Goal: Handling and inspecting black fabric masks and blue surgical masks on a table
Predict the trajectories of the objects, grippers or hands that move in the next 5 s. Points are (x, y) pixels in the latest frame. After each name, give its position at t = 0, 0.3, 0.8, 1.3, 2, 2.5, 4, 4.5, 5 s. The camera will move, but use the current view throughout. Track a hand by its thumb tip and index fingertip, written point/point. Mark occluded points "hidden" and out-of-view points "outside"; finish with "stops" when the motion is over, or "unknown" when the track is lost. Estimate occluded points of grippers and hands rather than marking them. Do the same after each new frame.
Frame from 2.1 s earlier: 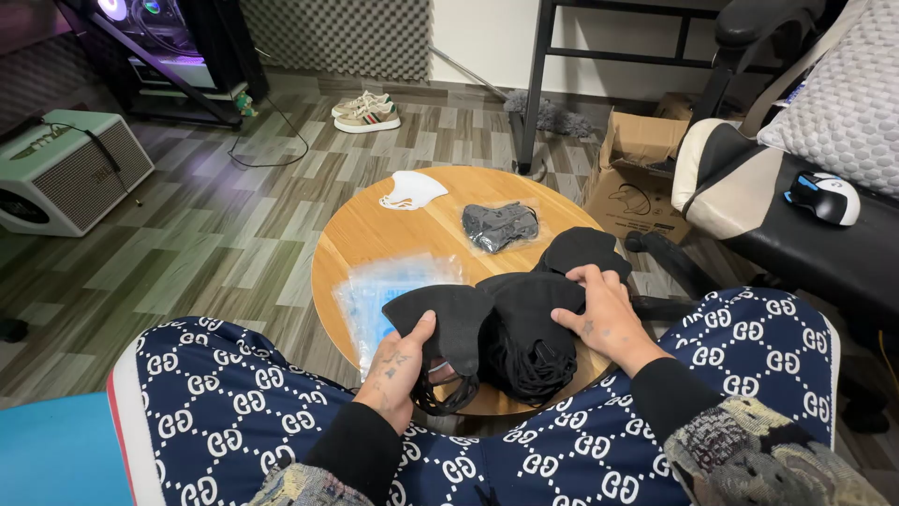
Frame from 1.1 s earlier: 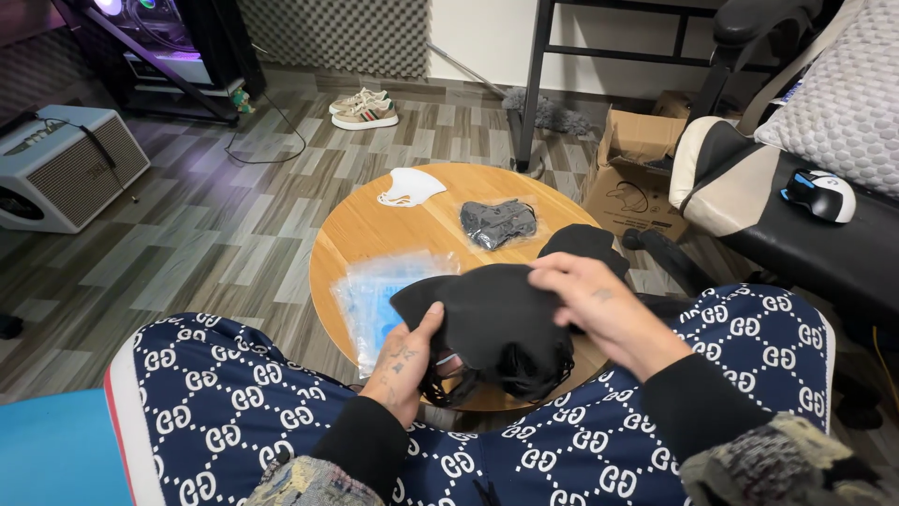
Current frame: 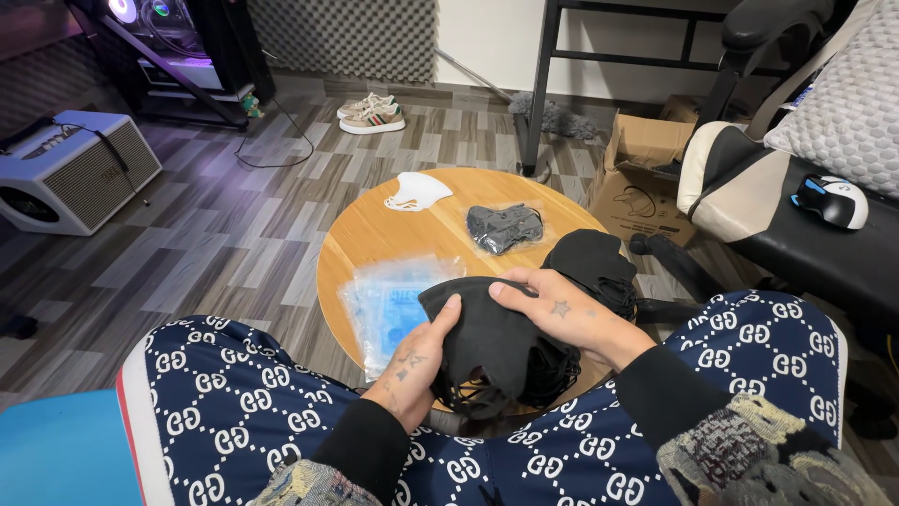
stack of black fabric masks: (475, 337) (485, 328) (477, 330) (476, 329) (459, 327) (460, 331) (456, 335) (466, 333) (478, 335)
black fabric mask: (485, 326) (485, 320) (477, 321) (476, 321) (459, 318) (460, 322) hidden hidden hidden
black fabric mask: hidden hidden hidden hidden (535, 306) (536, 304) (474, 321) (468, 319) (478, 326)
left hand: (458, 294)/(494, 316) (424, 281)/(443, 262) (420, 275)/(448, 268) (458, 276)/(475, 300) (454, 311)/(448, 330) (455, 316)/(447, 334) (456, 317)/(466, 313) (400, 273)/(468, 283) (457, 272)/(450, 281)
right hand: (492, 284)/(483, 302) (498, 283)/(489, 306) (489, 284)/(486, 314) (487, 286)/(478, 294) (565, 309)/(575, 277) (564, 313)/(577, 283) (501, 293)/(515, 297) (502, 295)/(517, 298) (496, 292)/(488, 297)

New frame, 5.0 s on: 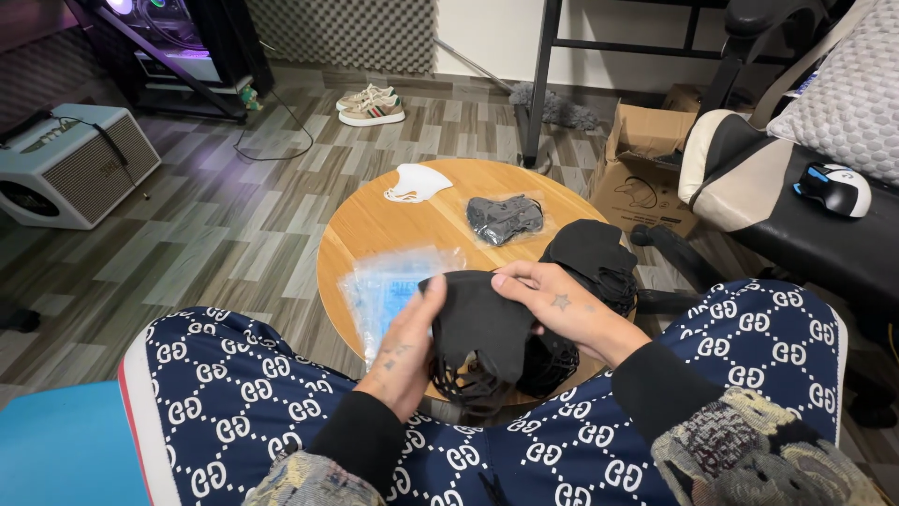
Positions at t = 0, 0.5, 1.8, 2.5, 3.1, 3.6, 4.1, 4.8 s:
stack of black fabric masks: (478, 323) (476, 322) (457, 314) (456, 311) (451, 304) (454, 313) (470, 312) (482, 318)
black fabric mask: (478, 315) (476, 313) (457, 304) (456, 302) (451, 295) hidden hidden hidden
black fabric mask: hidden hidden (534, 298) (541, 287) (558, 268) (463, 299) (471, 301) (482, 309)
left hand: (455, 260)/(449, 271) (419, 276)/(442, 269) (452, 295)/(450, 315) (451, 290)/(446, 313) (439, 294)/(447, 296) (466, 290)/(467, 292) (427, 233)/(450, 269) (429, 268)/(447, 256)
right hand: (496, 281)/(487, 286) (496, 282)/(485, 304) (557, 308)/(570, 272) (574, 277)/(587, 266) (591, 246)/(578, 243) (507, 275)/(514, 274) (503, 278)/(513, 276) (502, 274)/(486, 290)

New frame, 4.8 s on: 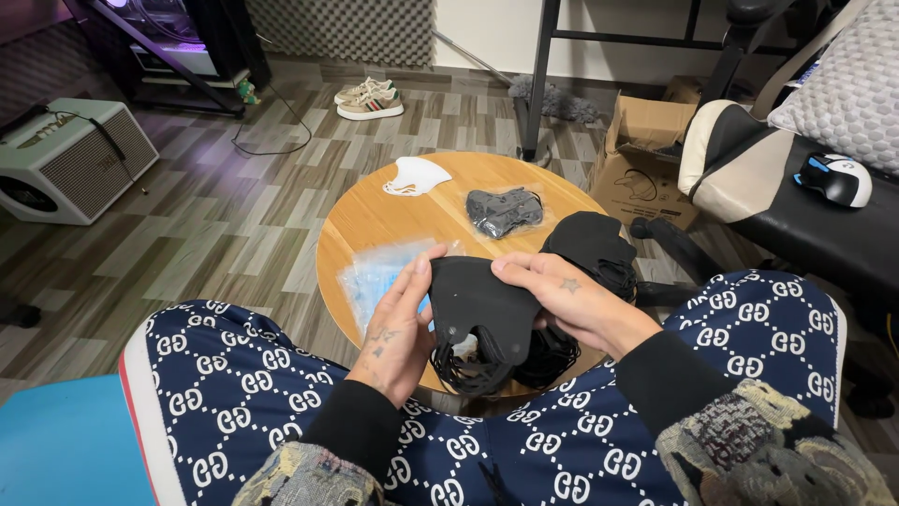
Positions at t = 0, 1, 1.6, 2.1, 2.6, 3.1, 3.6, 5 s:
stack of black fabric masks: (480, 309) (461, 300) (444, 299) (451, 300) (437, 293) (461, 306) (481, 302) (469, 301)
black fabric mask: (480, 301) (461, 289) (444, 290) (451, 291) (427, 282) hidden hidden hidden
black fabric mask: hidden hidden (534, 288) (541, 283) (511, 296) (468, 293) (484, 295) (469, 292)
left hand: (426, 259)/(445, 248) (463, 286)/(458, 301) (443, 285)/(439, 299) (440, 292)/(449, 294) (448, 289)/(454, 290) (470, 297)/(474, 294) (453, 275)/(478, 285) (466, 291)/(460, 307)
right hand: (500, 265)/(484, 282) (532, 259)/(527, 259) (553, 302)/(568, 263) (575, 269)/(583, 264) (540, 266)/(533, 265) (502, 265)/(513, 270) (502, 256)/(491, 272) (517, 255)/(511, 262)

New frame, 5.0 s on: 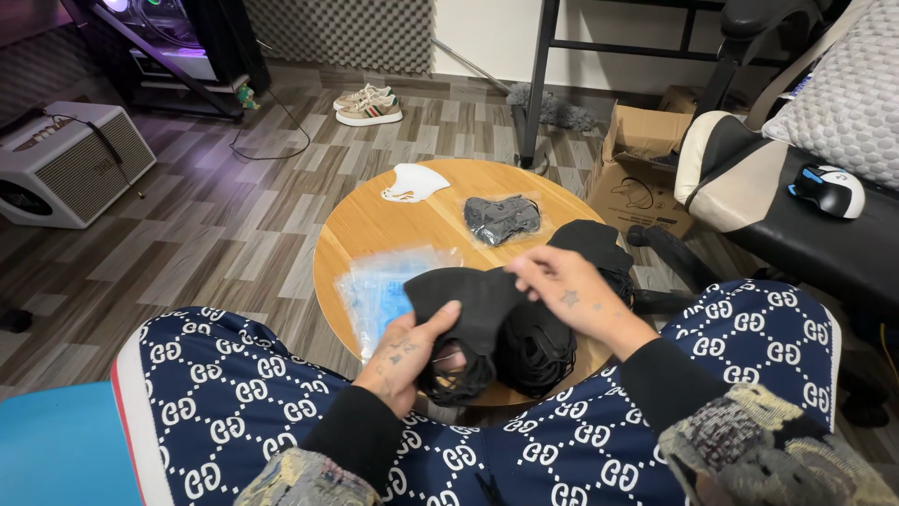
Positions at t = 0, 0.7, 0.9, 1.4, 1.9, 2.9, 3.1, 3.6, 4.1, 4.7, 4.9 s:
stack of black fabric masks: (466, 309) (447, 316) (447, 315) (432, 305) (457, 318) (481, 311) (481, 311) (485, 316) (480, 279) (523, 282) (519, 287)
black fabric mask: (466, 299) (447, 306) (447, 305) (426, 292) hidden hidden hidden hidden hidden hidden hidden
black fabric mask: hidden (531, 294) (534, 293) (510, 301) (464, 307) (481, 303) (481, 303) (485, 310) (480, 275) (523, 277) (519, 281)
left hand: (464, 299)/(457, 314) (445, 302)/(446, 324) (446, 302)/(445, 318) (449, 295)/(449, 311) (469, 310)/(471, 319) (425, 259)/(448, 246) (422, 266)/(443, 256) (472, 285)/(464, 279) (466, 273)/(458, 285) (389, 301)/(359, 309) (389, 311)/(362, 307)
right hand: (514, 263)/(509, 270) (556, 304)/(577, 272) (569, 280)/(580, 270) (534, 262)/(526, 260) (504, 284)/(509, 278) (492, 271)/(489, 292) (495, 278)/(485, 298) (496, 279)/(487, 291) (480, 259)/(478, 266) (536, 268)/(534, 269) (533, 272)/(532, 275)

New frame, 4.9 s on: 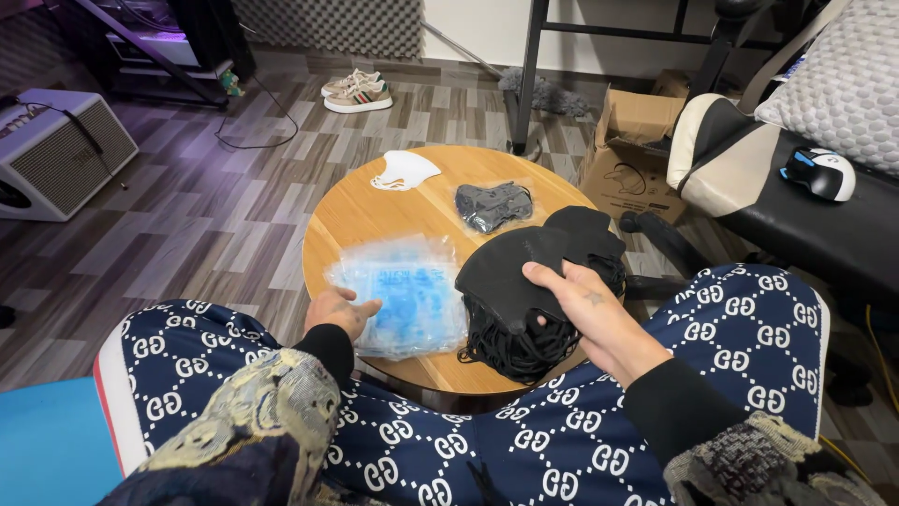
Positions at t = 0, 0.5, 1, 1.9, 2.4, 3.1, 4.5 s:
stack of black fabric masks: (508, 278) (510, 281) (501, 285) (497, 245) (492, 251) (441, 280) (439, 303)
black fabric mask: (508, 273) (510, 276) (501, 281) (497, 245) (492, 251) hidden hidden
clear plastic bag with blue print: (402, 299) (402, 300) (403, 299) (405, 304) (406, 299) (420, 289) (435, 300)
left hand: (379, 304)/(352, 300) (375, 297)/(363, 295) (397, 276)/(381, 285) (437, 281)/(429, 277) (430, 268)/(429, 260) (430, 275)/(424, 268) (443, 293)/(427, 303)
right hand: (522, 264)/(522, 265) (527, 267)/(525, 270) (514, 277)/(511, 273) (511, 244)/(508, 219) (507, 253)/(497, 224) (440, 278)/(442, 266) (451, 280)/(443, 281)

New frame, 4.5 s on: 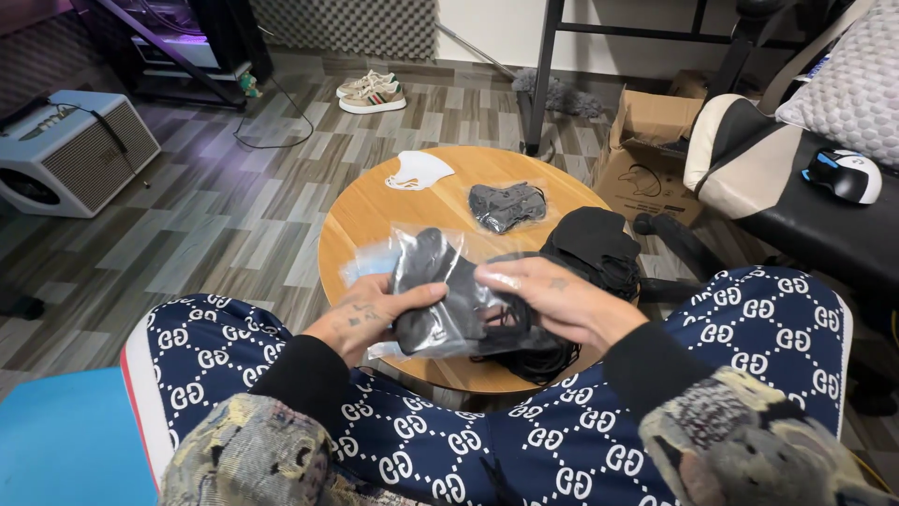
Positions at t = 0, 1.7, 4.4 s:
left hand: (461, 288)/(444, 298) (643, 267)/(639, 262) (481, 302)/(490, 307)

